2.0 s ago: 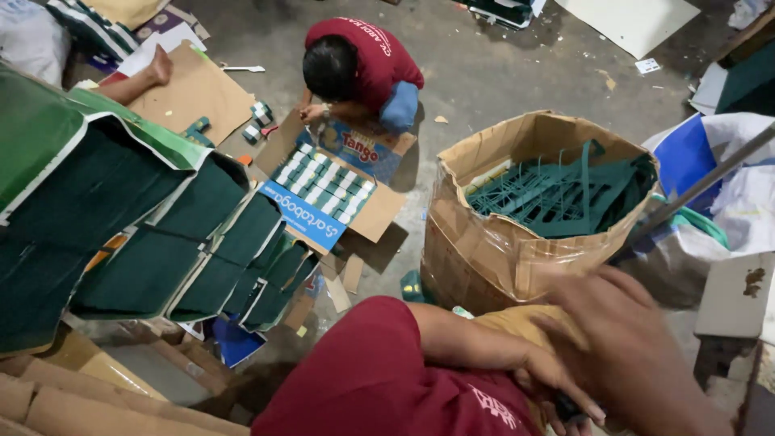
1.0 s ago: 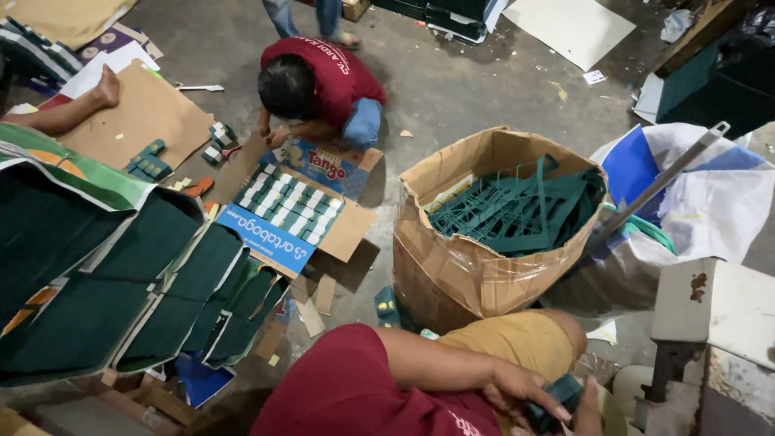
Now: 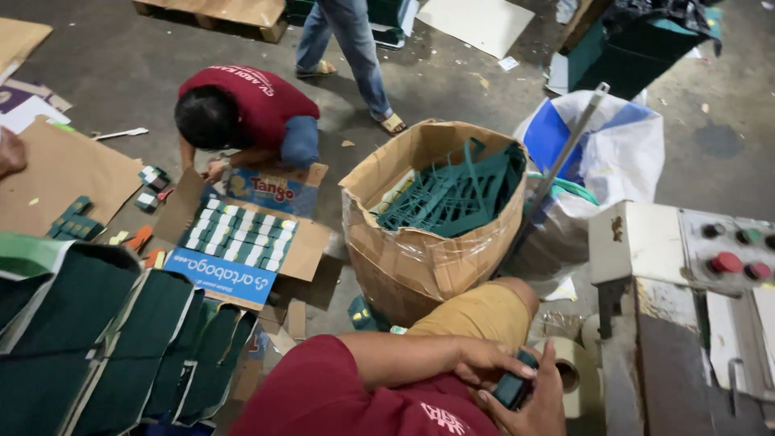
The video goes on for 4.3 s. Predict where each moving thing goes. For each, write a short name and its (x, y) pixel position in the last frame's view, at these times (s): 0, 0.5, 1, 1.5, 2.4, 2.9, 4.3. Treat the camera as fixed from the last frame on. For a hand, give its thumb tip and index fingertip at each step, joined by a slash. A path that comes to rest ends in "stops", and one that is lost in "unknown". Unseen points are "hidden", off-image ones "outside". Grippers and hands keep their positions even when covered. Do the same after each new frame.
stack of green cards with gold logo: (516, 380) (505, 362) (500, 359) (498, 364) (523, 363) (519, 351) (519, 366)
left hand: (531, 371)/(543, 374) (516, 356)/(528, 355) (507, 350)/(519, 355) (504, 349)/(515, 358) (498, 345)/(513, 348) (498, 343)/(510, 346) (499, 353)/(508, 352)
right hand: (484, 394)/(552, 341) (472, 377)/(540, 327) (470, 377)/(529, 327) (478, 391)/(535, 326) (538, 372)/(561, 339) (535, 364)/(549, 347) (596, 408)/(609, 386)

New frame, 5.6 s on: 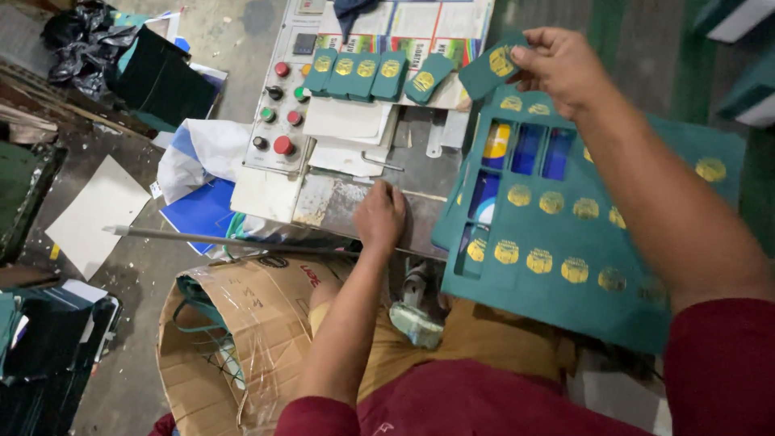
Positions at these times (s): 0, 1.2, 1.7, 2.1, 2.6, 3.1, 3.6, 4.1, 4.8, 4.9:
stack of green cards with gold logo: (494, 65) (428, 38) stops
green die-cut sheets with gold logos: (584, 212) (584, 212) (584, 212) (584, 212) (644, 223) (638, 230) stops
left hand: (397, 187)/(388, 192) (396, 186)/(388, 194) (396, 190)/(389, 196) (395, 187)/(390, 189) (537, 220)/(510, 185) (517, 203)/(489, 203) (517, 197)/(494, 196) (515, 179)/(498, 212) (513, 171)/(524, 190) (511, 170)/(521, 193)

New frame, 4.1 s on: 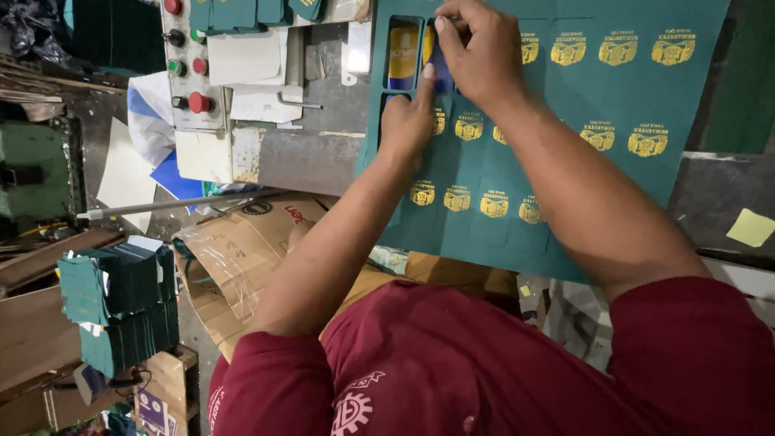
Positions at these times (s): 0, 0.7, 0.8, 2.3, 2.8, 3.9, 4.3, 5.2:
green die-cut sheets with gold logos: (536, 128) (535, 130) (535, 128) (504, 110) (501, 110) (477, 121) (484, 105) (482, 119)
stack of green cards with gold logo: hidden hidden hidden (425, 131) (409, 95) (407, 117) (414, 106) (504, 83)
left hand: (431, 70)/(431, 114) (415, 64)/(444, 81) (412, 64)/(443, 86) (399, 52)/(431, 86) (397, 52)/(429, 90) (388, 56)/(421, 69) (389, 50)/(429, 62) (421, 37)/(446, 79)
right hand: (439, 20)/(440, 15) (438, 22)/(435, 14) (436, 23)/(433, 17) (431, 128)/(431, 120) (414, 73)/(424, 68) (399, 67)/(410, 61) (379, 117)/(384, 83) (526, 66)/(517, 61)

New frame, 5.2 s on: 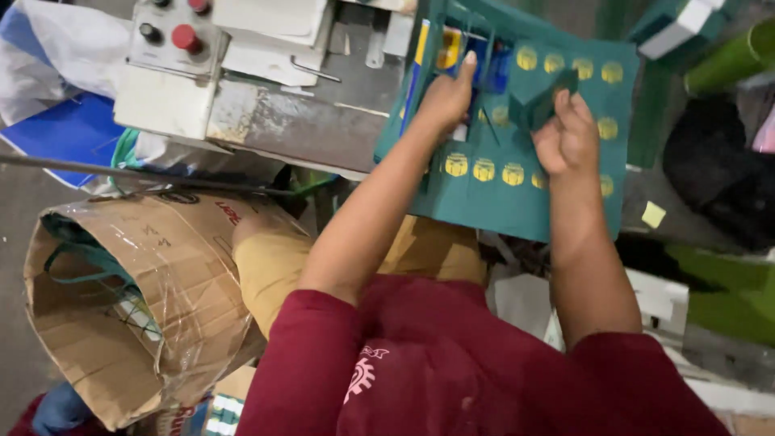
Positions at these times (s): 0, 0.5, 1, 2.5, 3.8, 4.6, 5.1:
stack of green cards with gold logo: (542, 101) (536, 96) (548, 82) (515, 145) (436, 168) outside outside
left hand: (472, 55)/(465, 100) (497, 57)/(480, 81) (522, 111)/(503, 73) (482, 164)/(493, 124) (412, 189)/(410, 178) (326, 86)/(319, 94) (321, 91)/(315, 99)
right hand: (565, 91)/(558, 86) (556, 87)/(546, 75) (569, 81)/(563, 68) (536, 155)/(534, 128) (458, 164)/(448, 134) outside unknown

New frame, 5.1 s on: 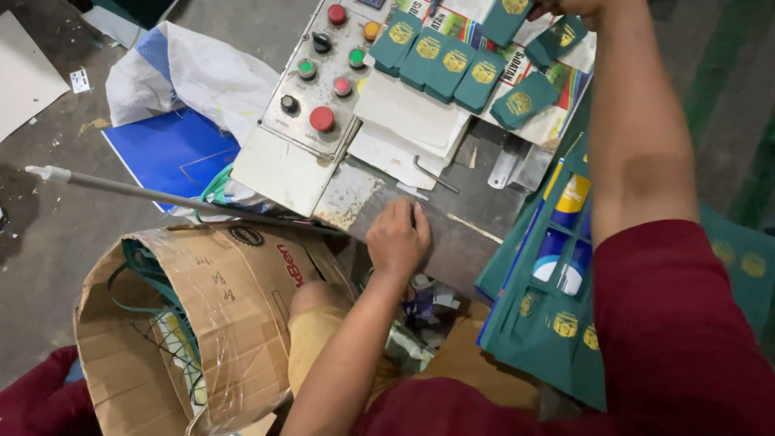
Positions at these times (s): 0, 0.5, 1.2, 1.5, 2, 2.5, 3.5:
green die-cut sheets with gold logos: (599, 272) (599, 272) (599, 272) (599, 272) (599, 272) (599, 272) (630, 277)
stack of green cards with gold logo: (540, 49) (512, 24) (505, 24) (505, 24) hidden hidden hidden
left hand: (418, 206)/(409, 212) (420, 207)/(411, 214) (420, 205)/(412, 211) (420, 204)/(412, 210) (422, 200)/(412, 201) (424, 203)/(413, 207) (478, 285)/(499, 296)

